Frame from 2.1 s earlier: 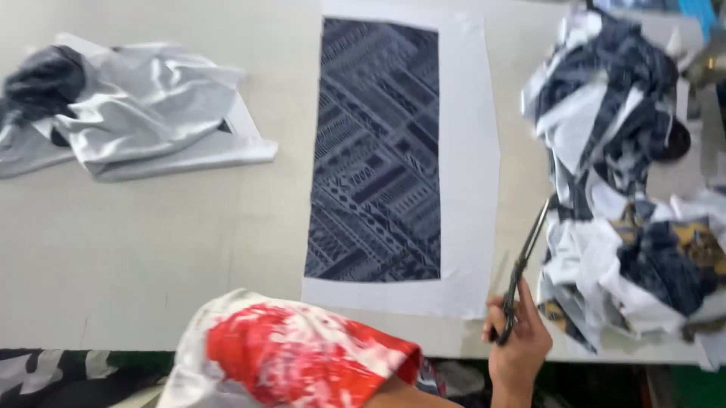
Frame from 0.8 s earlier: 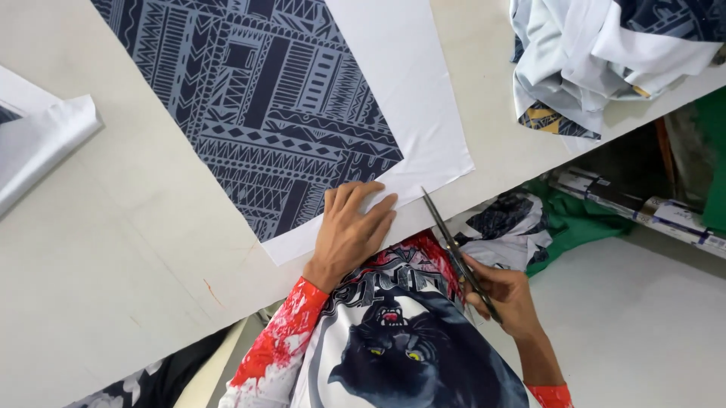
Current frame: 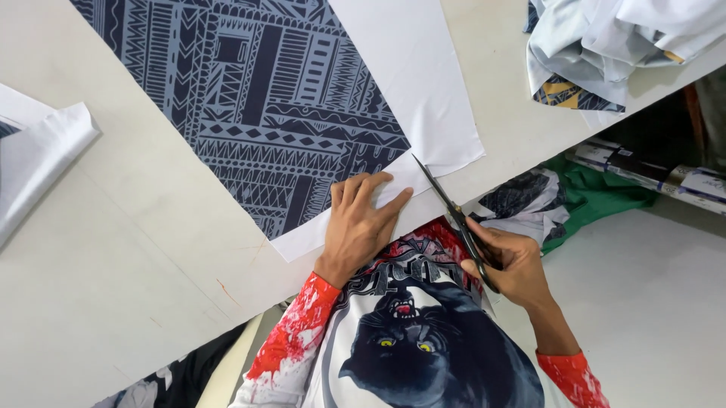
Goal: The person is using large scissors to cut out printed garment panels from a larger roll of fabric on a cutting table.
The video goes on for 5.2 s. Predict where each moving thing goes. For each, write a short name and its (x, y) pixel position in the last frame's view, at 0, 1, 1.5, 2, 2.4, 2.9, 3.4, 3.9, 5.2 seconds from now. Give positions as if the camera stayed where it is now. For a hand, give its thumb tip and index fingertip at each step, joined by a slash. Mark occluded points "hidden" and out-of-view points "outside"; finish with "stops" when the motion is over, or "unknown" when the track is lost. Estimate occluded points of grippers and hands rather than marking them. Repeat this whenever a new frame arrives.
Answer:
large black scissors: (457, 216) (444, 188) (432, 177) (421, 160) (424, 163) (444, 185) (424, 154) (414, 136) (381, 80)
navy patterned fabric panel: (261, 91) (261, 91) (261, 91) (261, 91) (261, 91) (257, 80) (259, 78) (260, 75) (263, 73)
left hand: (395, 202)/(410, 194) (398, 205)/(412, 195) (397, 206)/(411, 193) (397, 207)/(410, 196) (395, 205)/(408, 197) (429, 217)/(433, 179) (433, 217)/(432, 182) (431, 216)/(431, 186) (429, 217)/(430, 189)
right hand: (458, 266)/(464, 221) (446, 239)/(453, 197) (430, 222)/(437, 184) (422, 209)/(428, 169) (428, 214)/(432, 171) (466, 235)/(462, 196) (434, 201)/(434, 163) (426, 183)/(427, 147) (402, 126)/(396, 97)

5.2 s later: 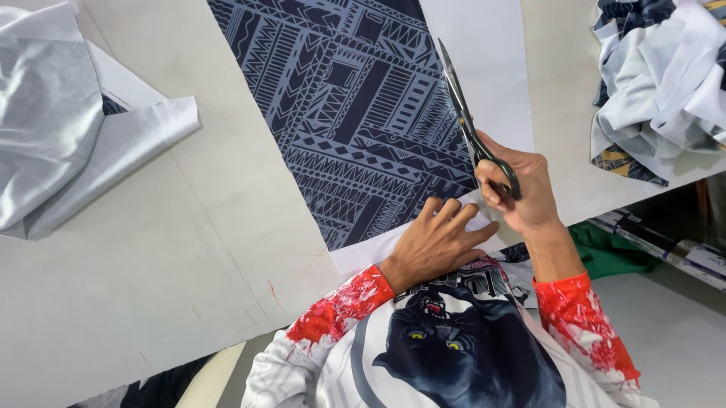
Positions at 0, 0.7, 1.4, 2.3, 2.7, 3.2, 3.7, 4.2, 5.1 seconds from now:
large black scissors: (466, 122) (452, 97) (445, 67) (442, 50) (435, 47) (428, 15) outside outside outside
right hand: (479, 166)/(476, 139) (460, 138)/(462, 108) (456, 109)/(455, 81) (461, 78)/(449, 65) (448, 81)/(445, 61) (439, 47)/(436, 28) (431, 18)/outside outside outside

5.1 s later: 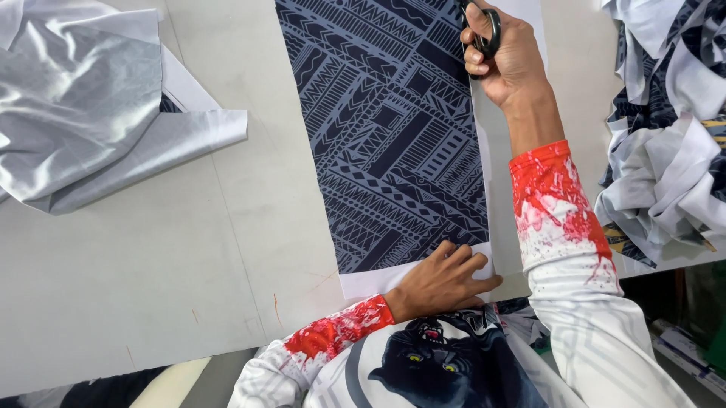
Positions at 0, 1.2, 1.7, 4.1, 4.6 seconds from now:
large black scissors: (481, 23) (477, 3) outside hidden (588, 6)
navy patterned fabric panel: (395, 125) (392, 115) (397, 115) (412, 99) (452, 4)
left hand: (486, 302)/(499, 278) (482, 305)/(496, 277) (484, 301)/(495, 279) (490, 293)/(499, 283) (436, 172)/(434, 157)
right hand: (466, 8)/(466, 16) outside outside unknown

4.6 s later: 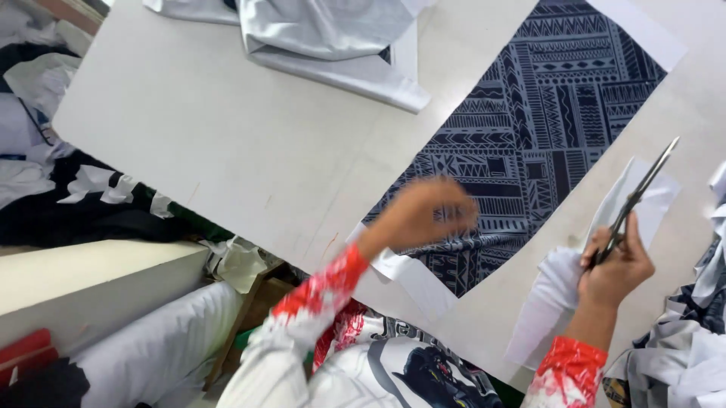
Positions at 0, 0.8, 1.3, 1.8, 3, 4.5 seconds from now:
large black scissors: (627, 207) (563, 215) (510, 219) (601, 228) stops
navy patterned fabric panel: (533, 142) (533, 142) (533, 142) (533, 142) (387, 142) hidden
white-backed navy fabric panel: (329, 40) (232, 70) (165, 96) (132, 131) (304, 138) hidden
crumpled navy and white fabric: (193, 9) (193, 9) (193, 9) (193, 9) (209, 2) outside
left hand: (472, 217)/(477, 206) (217, 177)/(211, 167) (127, 150)/(123, 149) (78, 165)/(41, 141) (163, 71)/(164, 71) outside
right hand: (614, 229)/(635, 207) (533, 243)/(567, 228) (487, 249)/(499, 237) (150, 222)/(148, 182) (285, 231)/(295, 224) outside

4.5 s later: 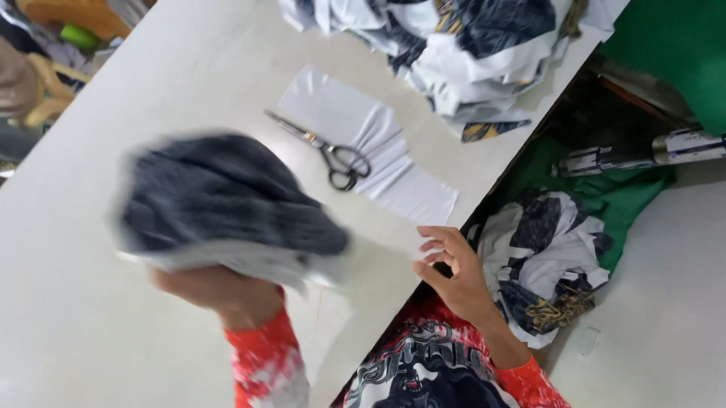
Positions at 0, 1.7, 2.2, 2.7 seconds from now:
gold and navy printed fabric sheet: (554, 308) (609, 231) (628, 259) (584, 198)
right hand: (410, 263)/(421, 227) (577, 214)/(583, 220) (660, 284)/(663, 289) (626, 211)/(626, 208)

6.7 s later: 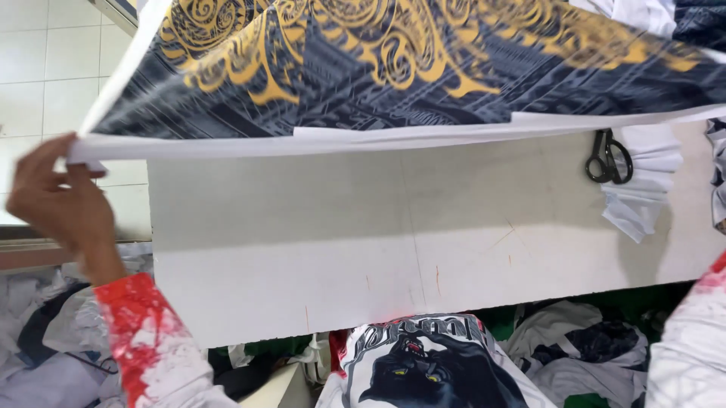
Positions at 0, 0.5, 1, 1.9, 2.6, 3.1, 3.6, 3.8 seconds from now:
large black scissors: (607, 153) (607, 153) (607, 141) (607, 119) (682, 147) (582, 166) (619, 198) (603, 211)
gold and navy printed fabric sheet: (386, 57) (406, 88) (397, 113) (388, 126) stops
left hand: (77, 163)/(71, 133) (202, 211)/(202, 199) (202, 258)/(200, 252) (184, 266)/(179, 260) (227, 245)/(214, 243) (278, 248)/(244, 232) (181, 266)/(182, 271) (178, 267)/(163, 262)

